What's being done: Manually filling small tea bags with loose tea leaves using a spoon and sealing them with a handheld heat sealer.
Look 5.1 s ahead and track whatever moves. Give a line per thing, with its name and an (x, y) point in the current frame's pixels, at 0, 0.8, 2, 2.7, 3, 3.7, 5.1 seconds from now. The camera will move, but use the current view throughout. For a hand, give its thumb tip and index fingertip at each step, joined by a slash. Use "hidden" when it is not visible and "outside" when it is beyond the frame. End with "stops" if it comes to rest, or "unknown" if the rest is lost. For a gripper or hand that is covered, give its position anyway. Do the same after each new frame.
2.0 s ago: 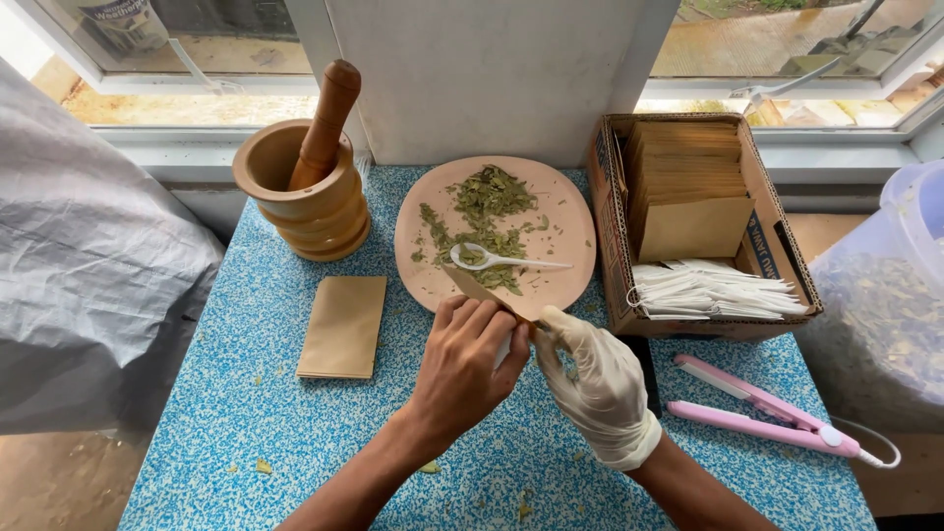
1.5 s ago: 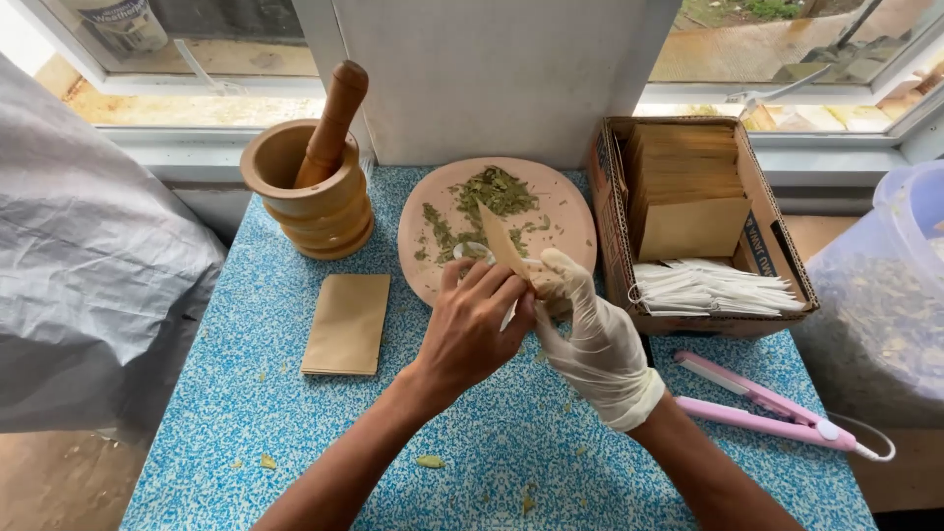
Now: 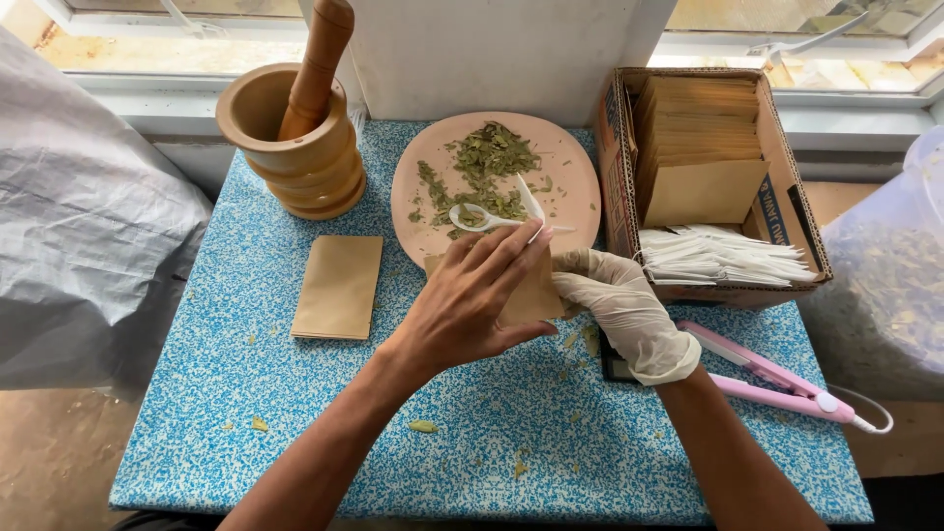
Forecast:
filled white tea bag: (529, 202) (530, 192) hidden hidden hidden hidden (524, 237)
left hand: (556, 332)/(552, 234) (554, 312)/(549, 226) (518, 270)/(516, 273) (516, 271)/(508, 280) (524, 279)/(512, 287) (524, 283)/(493, 291) (545, 335)/(516, 241)
right hand: (541, 278)/(541, 263) (540, 275)/(550, 258) (534, 274)/(550, 260) (542, 285)/(552, 255) (541, 286)/(548, 265) (555, 295)/(551, 280) (560, 296)/(542, 309)

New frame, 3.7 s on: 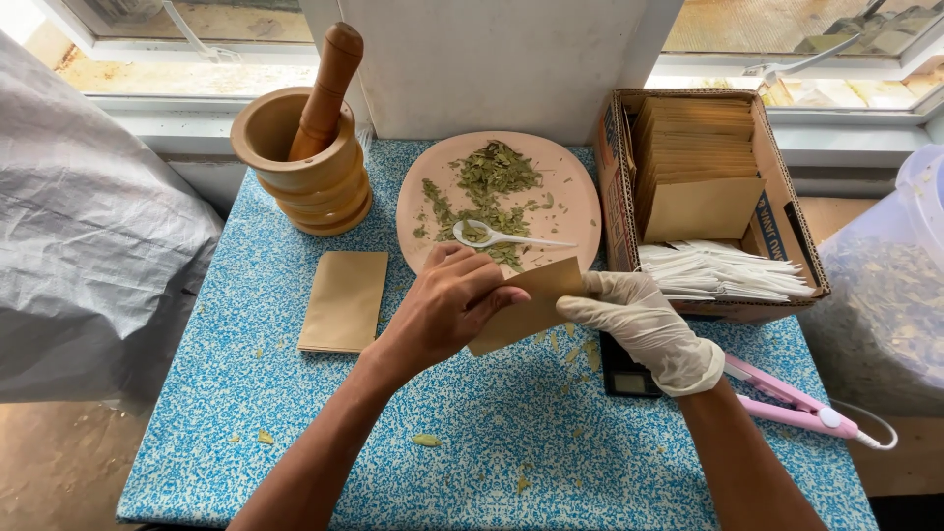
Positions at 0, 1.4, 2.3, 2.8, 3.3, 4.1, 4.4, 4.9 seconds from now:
left hand: (527, 297)/(497, 305) (549, 348)/(520, 256) (545, 345)/(522, 262) (521, 341)/(513, 261) (533, 337)/(514, 256) (530, 329)/(517, 260) (526, 327)/(515, 256) (523, 322)/(512, 256)
right hand: (558, 309)/(554, 294) (563, 310)/(545, 323) (556, 332)/(544, 310) (509, 351)/(499, 290) (529, 350)/(514, 324) (507, 378)/(498, 307) (520, 383)/(508, 340) (513, 385)/(504, 323)

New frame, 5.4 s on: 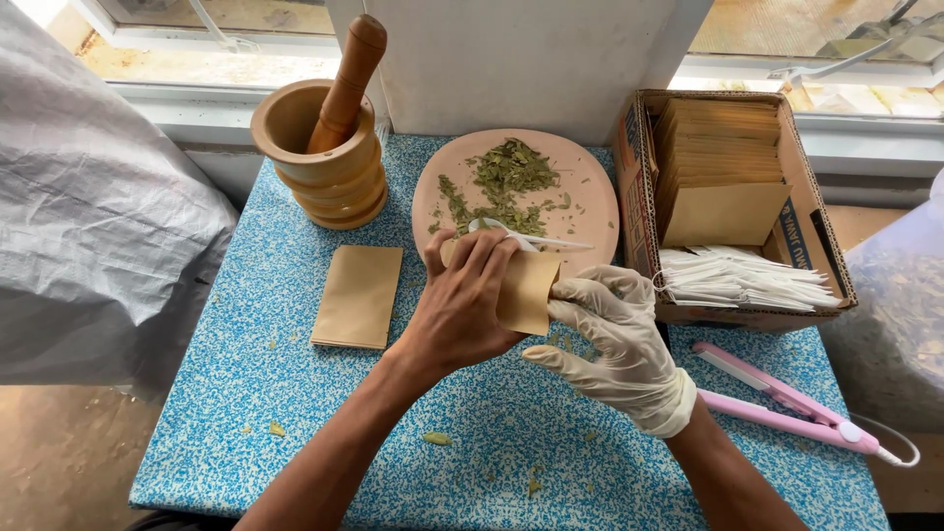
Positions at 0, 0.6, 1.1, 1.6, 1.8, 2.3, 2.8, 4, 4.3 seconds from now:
brown kraft paper pouch: (513, 288) (527, 288) (584, 248) (566, 278) (560, 278) (554, 275) (556, 260) (556, 264) (551, 266)
filled white tea bag: (501, 232) (524, 229) (503, 224) (480, 274) (477, 274) stops
left hand: (529, 317)/(516, 251) (526, 317)/(503, 235) (537, 296)/(499, 231) (519, 268)/(508, 261) (517, 266)/(507, 265) (509, 259)/(494, 264) (513, 265)/(487, 266) (496, 251)/(485, 265) (487, 247)/(479, 269)
right hand: (524, 351)/(545, 308) (528, 355)/(542, 296) (605, 266)/(624, 261) (599, 286)/(592, 288) (599, 297)/(590, 286) (598, 304)/(588, 280) (606, 307)/(588, 267) (634, 302)/(585, 260) (639, 309)/(584, 263)

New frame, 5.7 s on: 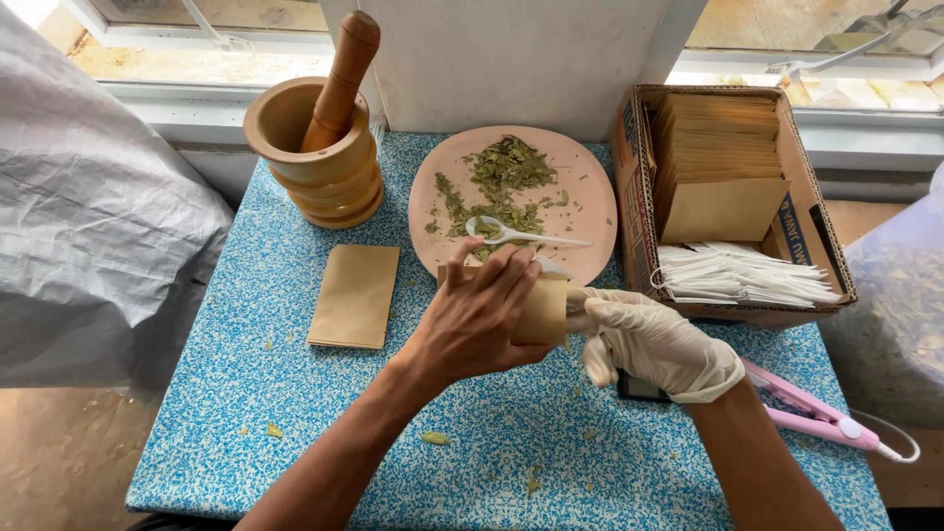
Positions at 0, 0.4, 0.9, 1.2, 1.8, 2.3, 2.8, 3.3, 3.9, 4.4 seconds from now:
brown kraft paper pouch: (519, 308) (525, 316) (506, 292) (497, 279) (507, 291) (508, 292) (513, 295) (515, 295) (521, 307) (518, 305)
filled white tea bag: (549, 267) (551, 264) (582, 250) (596, 249) (584, 264) (582, 267) (578, 286) (585, 290) (589, 302) (583, 314)
left hand: (547, 340)/(533, 269) (545, 352)/(541, 278) (526, 325)/(514, 255) (524, 311)/(496, 242) (541, 322)/(505, 249) (545, 324)/(505, 252) (542, 331)/(513, 253) (546, 338)/(534, 253) (553, 352)/(544, 268) (548, 350)/(543, 266)
right hand: (589, 305)/(548, 299) (566, 287)/(572, 245) (594, 268)/(594, 263) (588, 257)/(593, 264) (560, 286)/(564, 294) (546, 287)/(573, 276) (546, 285)/(568, 276) (545, 293)/(573, 260) (546, 314)/(568, 273) (571, 268)/(573, 264)

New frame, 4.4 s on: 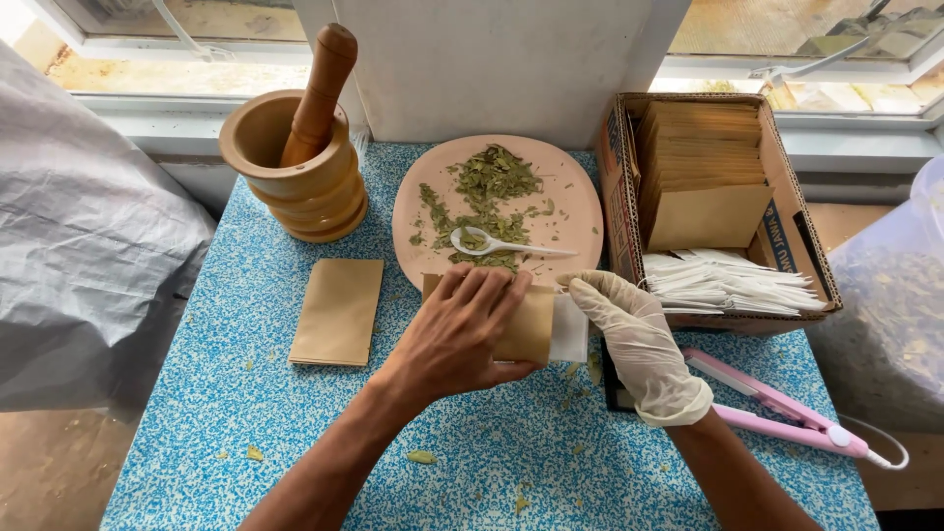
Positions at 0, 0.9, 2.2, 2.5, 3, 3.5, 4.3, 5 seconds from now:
brown kraft paper pouch: (501, 320) (493, 309) (486, 300) (488, 305) (495, 316) (516, 343) (510, 330) (508, 327)
filled white tea bag: (568, 327) (558, 313) (549, 306) (554, 314) (559, 320) hidden hidden hidden
left hand: (534, 365)/(526, 280) (534, 353)/(517, 263) (533, 360)/(506, 252) (535, 367)/(513, 260) (536, 379)/(522, 269) (556, 399)/(544, 301) (553, 385)/(536, 286) (551, 384)/(536, 285)
right hand: (555, 281)/(557, 276) (570, 298)/(556, 290) (580, 339)/(554, 283) (563, 324)/(553, 288) (549, 328)/(543, 316) (536, 377)/(539, 272) (535, 368)/(540, 271) (546, 334)/(549, 251)

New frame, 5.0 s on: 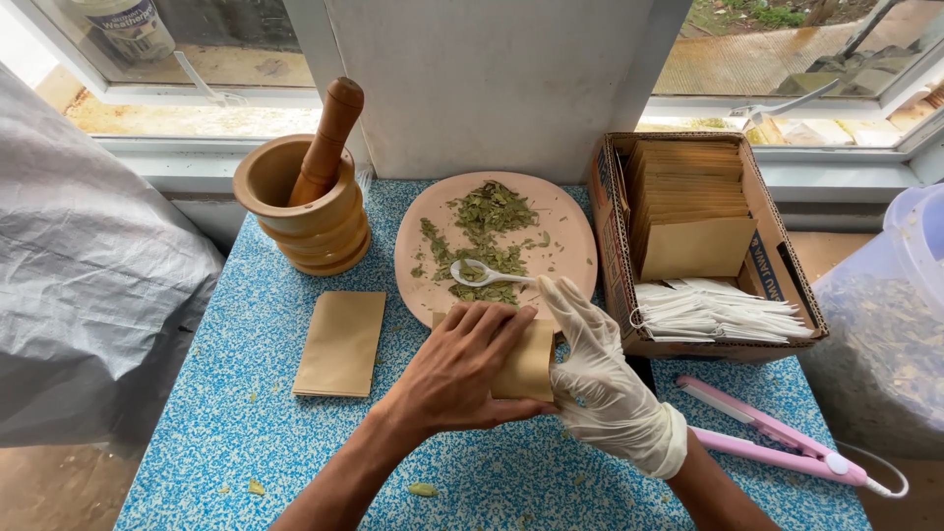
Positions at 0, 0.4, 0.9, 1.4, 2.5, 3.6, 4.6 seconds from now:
brown kraft paper pouch: (507, 357) (509, 361) (506, 333) (525, 336) (531, 375) (516, 355) (547, 379)
left hand: (551, 414)/(534, 316) (552, 417)/(536, 320) (550, 388)/(510, 288) (555, 384)/(527, 296) (530, 341)/(512, 345) (516, 329)/(511, 324) (534, 362)/(532, 356)
right hand: (545, 363)/(546, 283) (543, 376)/(541, 289) (570, 355)/(538, 332) (556, 349)/(561, 310) (537, 346)/(547, 336) (593, 330)/(613, 281) (562, 348)/(557, 339)

